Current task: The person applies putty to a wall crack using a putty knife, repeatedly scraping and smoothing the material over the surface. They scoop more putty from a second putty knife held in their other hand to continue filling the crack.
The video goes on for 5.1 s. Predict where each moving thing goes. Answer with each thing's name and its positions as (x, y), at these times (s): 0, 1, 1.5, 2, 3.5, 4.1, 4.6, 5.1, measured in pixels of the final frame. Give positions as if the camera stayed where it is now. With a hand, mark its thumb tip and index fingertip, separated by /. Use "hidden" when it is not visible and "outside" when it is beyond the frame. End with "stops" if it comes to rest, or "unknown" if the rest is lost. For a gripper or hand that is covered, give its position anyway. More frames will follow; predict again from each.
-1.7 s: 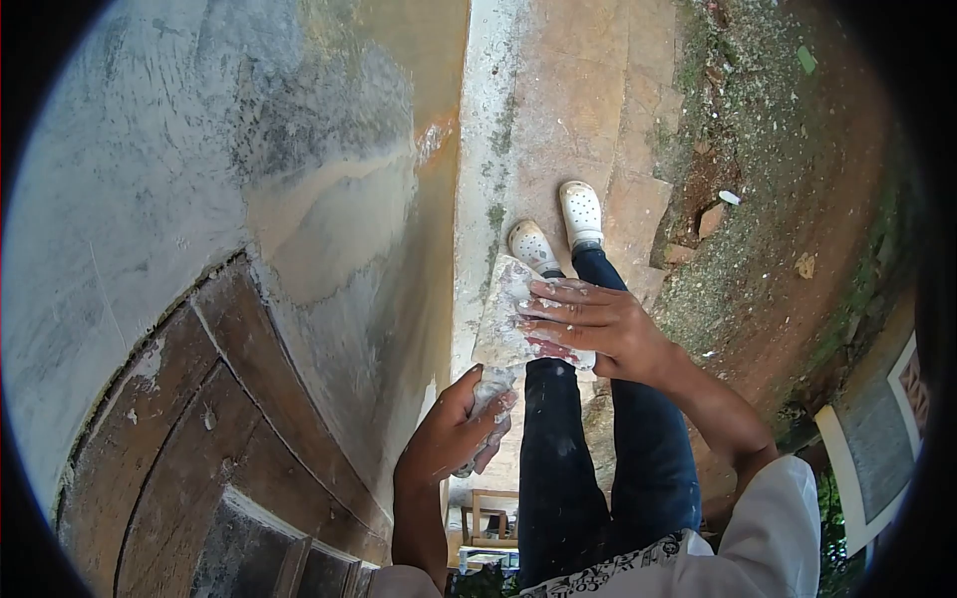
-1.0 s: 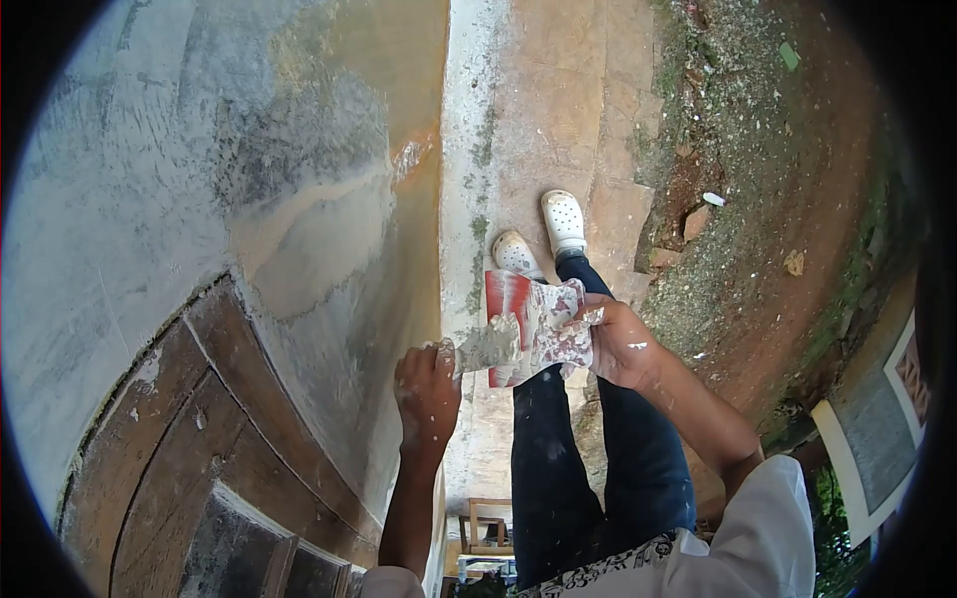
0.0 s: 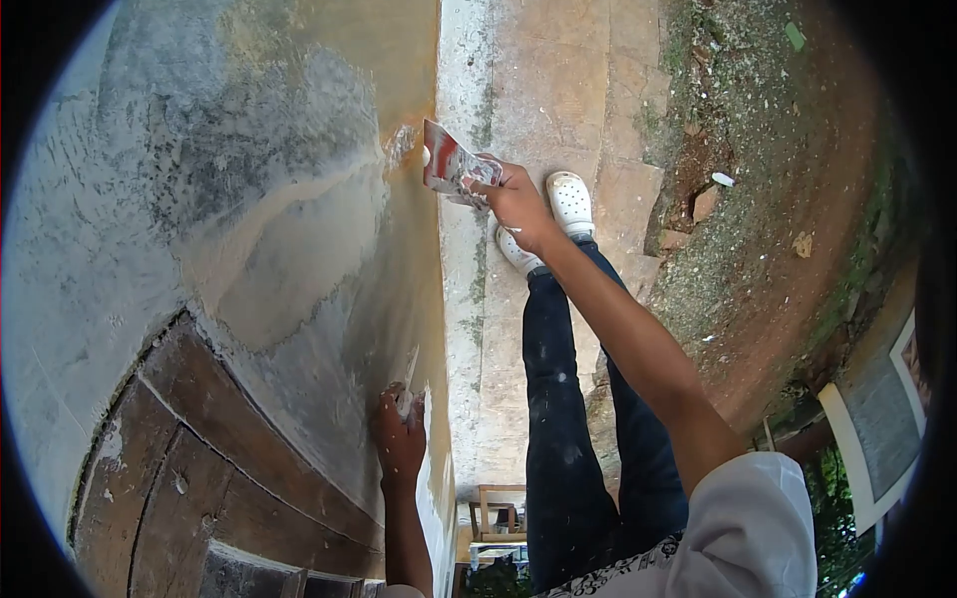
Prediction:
wide red plastic scraper: (458, 167) (432, 222) (427, 240) (389, 233) (416, 328) (399, 362) (368, 278) (349, 91)
narrow metal putty knife: (407, 392) (405, 387) (409, 389) (414, 390) (365, 478) stops
right hand: (463, 183)/(452, 171) (459, 238)/(428, 211) (463, 246)/(433, 218) (416, 273)/(389, 235) (455, 340)/(416, 314) (437, 373)/(397, 341) (404, 319)/(366, 281) (385, 174)/(356, 121)

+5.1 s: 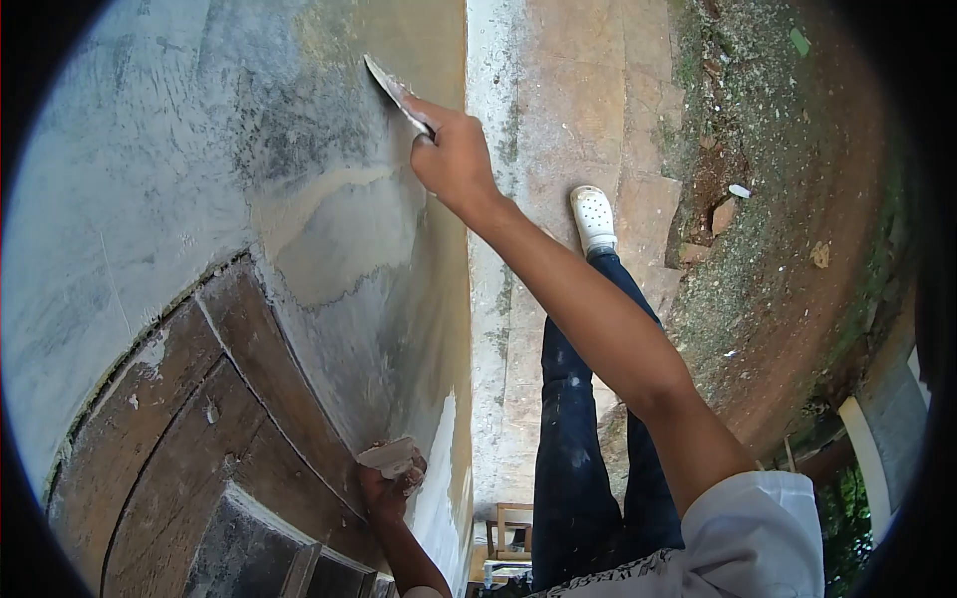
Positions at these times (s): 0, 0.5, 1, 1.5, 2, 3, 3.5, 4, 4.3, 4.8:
wide red plastic scraper: (396, 94) (445, 220) (413, 381) (355, 236) (397, 71) (349, 389) (330, 101) (441, 342) (410, 132) (464, 215)
narrow metal putty knife: (392, 457) (390, 464) (390, 489) (387, 509) (382, 524) (371, 545) (367, 550) (372, 554) stops
left hand: (415, 481)/(389, 446) (412, 479)/(398, 451) (402, 499)/(391, 468) (405, 518)/(381, 487) (392, 533)/(372, 501) (381, 557)/(371, 523) (366, 562)/(362, 525) (369, 563)/(375, 524) (372, 560)/(374, 523) (389, 556)/(389, 520)
right hand: (427, 167)/(402, 120) (473, 260)/(439, 217) (452, 406)/(412, 378) (391, 288)/(352, 235) (424, 152)/(398, 100) (406, 432)/(350, 404) (383, 192)/(345, 131) (483, 365)/(451, 339) (434, 192)/(419, 157) (482, 247)/(467, 219)

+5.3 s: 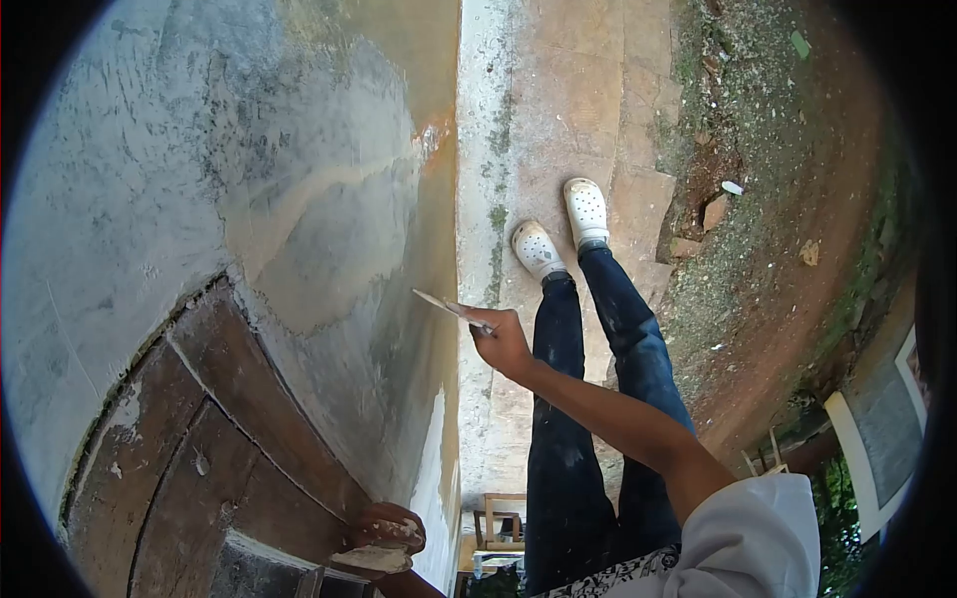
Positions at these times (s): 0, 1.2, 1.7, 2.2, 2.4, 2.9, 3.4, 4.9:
wide red plastic scraper: (452, 309) (392, 255) (410, 31) (427, 332) (394, 21) (420, 336) (393, 432) hidden
narrow metal putty knife: (375, 559) (365, 537) (372, 547) (379, 555) (382, 558) (390, 563) (384, 577) outside
right hand: (472, 315)/(453, 291) (422, 306)/(392, 263) (431, 99)/(418, 55) (470, 364)/(436, 330) (427, 109)/(405, 63) (465, 372)/(424, 337) (437, 456)/(390, 440) unknown

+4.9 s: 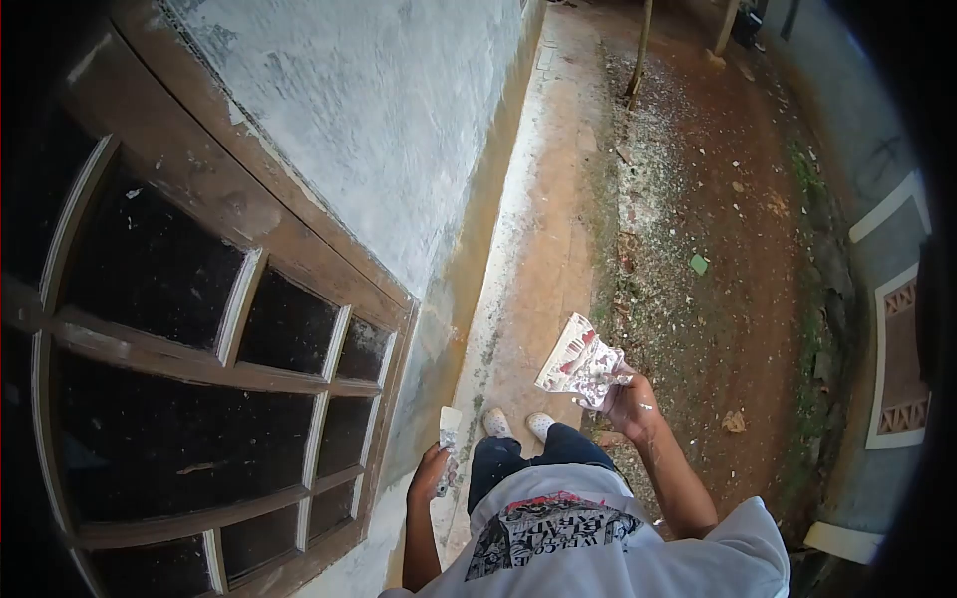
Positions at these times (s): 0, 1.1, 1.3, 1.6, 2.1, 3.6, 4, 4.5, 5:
wide red plastic scraper: (582, 365) (440, 496) (448, 506) (479, 444) (481, 349) (475, 333) (475, 335) (470, 331) (492, 395)
narrow metal putty knife: (447, 441) (411, 526) (416, 530) (432, 499) (464, 519) (471, 515) (471, 508) (472, 488) (474, 412)
left hand: (451, 449)/(454, 450) (426, 546)/(409, 537) (417, 546)/(407, 541) (431, 517)/(420, 510) (468, 524)/(456, 522) (480, 515)/(466, 523) (480, 512)/(471, 515) (482, 491)/(477, 493) (480, 415)/(479, 413)
right hand: (608, 374)/(593, 353) (455, 478)/(439, 476) (464, 487)/(447, 482) (498, 437)/(484, 431) (481, 354)/(480, 347) (476, 348)/(472, 336) (478, 350)/(473, 339) (474, 349)/(469, 338) (496, 398)/(491, 391)

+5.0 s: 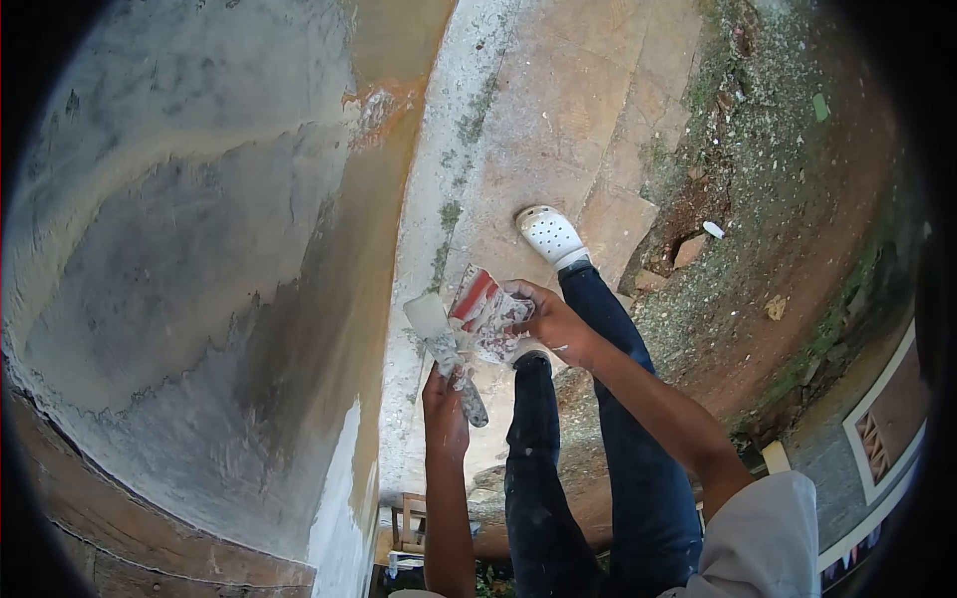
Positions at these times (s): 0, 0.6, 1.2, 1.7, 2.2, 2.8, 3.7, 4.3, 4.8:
wide red plastic scraper: (490, 314) (485, 296) (437, 316) (426, 385) (428, 391) (434, 399) (441, 397) (448, 396) (452, 398)
narrow metal putty knife: (444, 353) (457, 319) (465, 261) (414, 206) (388, 166) (408, 173) (416, 145) (407, 141) (411, 150)
left hand: (460, 372)/(456, 349) (479, 332)/(465, 313) (431, 348)/(435, 328) (420, 408)/(421, 396) (422, 417)/(421, 405) (426, 424)/(428, 412) (430, 421)/(432, 409) (435, 421)/(437, 409) (441, 422)/(439, 409)
right hand: (504, 331)/(490, 297) (521, 364)/(520, 335) (474, 308)/(460, 266) (403, 247)/(418, 215) (383, 208)/(398, 177) (396, 207)/(412, 190) (396, 167)/(409, 163) (390, 174)/(408, 167) (391, 180)/(412, 167)

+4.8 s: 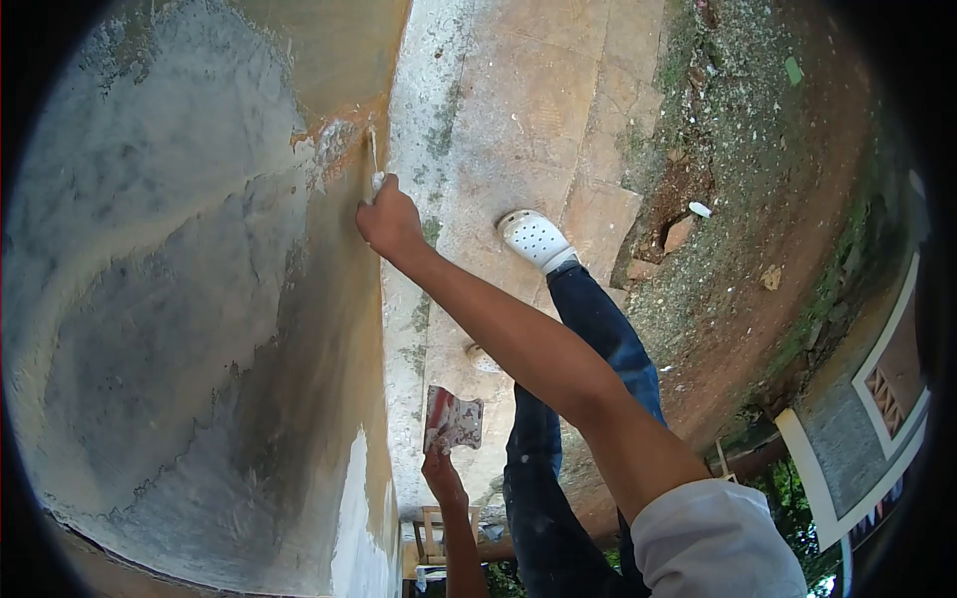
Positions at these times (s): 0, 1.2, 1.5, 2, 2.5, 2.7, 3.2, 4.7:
wide red plastic scraper: (453, 420) (462, 423) (467, 423) (473, 433) (476, 433) (471, 432) (475, 427) (469, 416)
narrow metal putty knife: (377, 176) (381, 148) (379, 169) (334, 236) (353, 223) (357, 202) (379, 172) (378, 158)
left hand: (445, 446)/(441, 433) (449, 443)/(449, 433) (452, 444)/(455, 434) (459, 454)/(461, 443) (463, 458)/(462, 445) (457, 454)/(458, 443) (462, 446)/(462, 436) (454, 436)/(457, 427)
right hand: (359, 211)/(380, 194) (367, 186)/(384, 165) (365, 200)/(385, 173) (333, 276)/(350, 225) (347, 256)/(360, 218) (349, 232)/(366, 201) (370, 193)/(384, 173) (379, 177)/(394, 176)

